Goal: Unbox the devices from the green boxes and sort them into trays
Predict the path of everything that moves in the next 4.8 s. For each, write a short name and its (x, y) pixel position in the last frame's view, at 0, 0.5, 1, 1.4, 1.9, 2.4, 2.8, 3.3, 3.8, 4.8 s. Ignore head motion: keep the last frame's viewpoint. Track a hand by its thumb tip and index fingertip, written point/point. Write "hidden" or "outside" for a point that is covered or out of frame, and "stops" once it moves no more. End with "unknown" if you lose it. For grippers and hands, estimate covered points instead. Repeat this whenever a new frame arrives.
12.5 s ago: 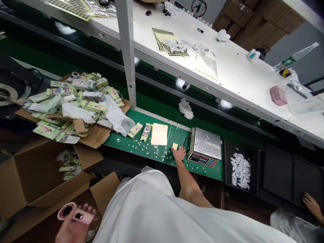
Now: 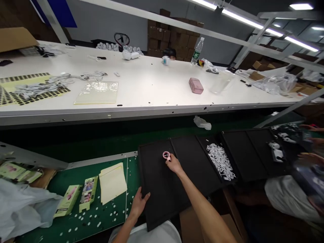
pink handheld fan: (168, 157) (158, 148) (149, 148) (150, 149) stops
black divided tray: (173, 175) (177, 175) (181, 174) (181, 174) (172, 177) stops
green product box: (89, 193) (89, 193) (89, 193) (89, 193) (87, 193) (71, 195) (77, 200) (100, 178) (108, 178) outside
right hand: (167, 162)/(166, 157) (161, 150)/(158, 146) (150, 149)/(147, 147) (149, 153)/(147, 146) (73, 206)/(90, 191) (48, 210)/(69, 191) (35, 228)/(61, 200) (87, 184)/(96, 175) (102, 182)/(98, 180) outside

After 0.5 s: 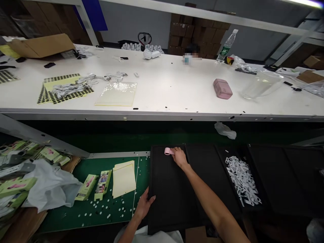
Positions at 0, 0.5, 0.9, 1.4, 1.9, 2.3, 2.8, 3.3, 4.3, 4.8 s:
pink handheld fan: (170, 151) (160, 150) (162, 151) stops
black divided tray: (189, 188) (193, 188) (193, 187) (182, 187) stops
green product box: (103, 184) (103, 184) (103, 184) (102, 184) (88, 186) (92, 192) (112, 176) (120, 176) outside hidden
right hand: (173, 154)/(170, 150) (162, 152)/(158, 149) (161, 157)/(159, 149) (90, 194)/(105, 182) (69, 197)/(87, 182) (57, 213)/(79, 191) (100, 183)/(109, 173) (113, 181)/(111, 177) outside (99, 191)/(103, 193)

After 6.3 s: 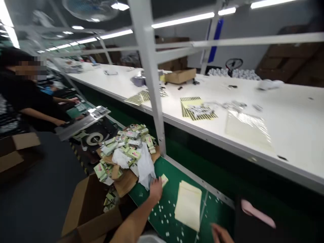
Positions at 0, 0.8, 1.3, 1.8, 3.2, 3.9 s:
green product box: (163, 181) (165, 188) (175, 186) (173, 192) (179, 199) (169, 208)
left hand: (161, 189)/(162, 178) (160, 190)/(162, 183) (166, 183)/(170, 177) (167, 194)/(173, 183) (160, 190)/(161, 185) (170, 184)/(172, 190)

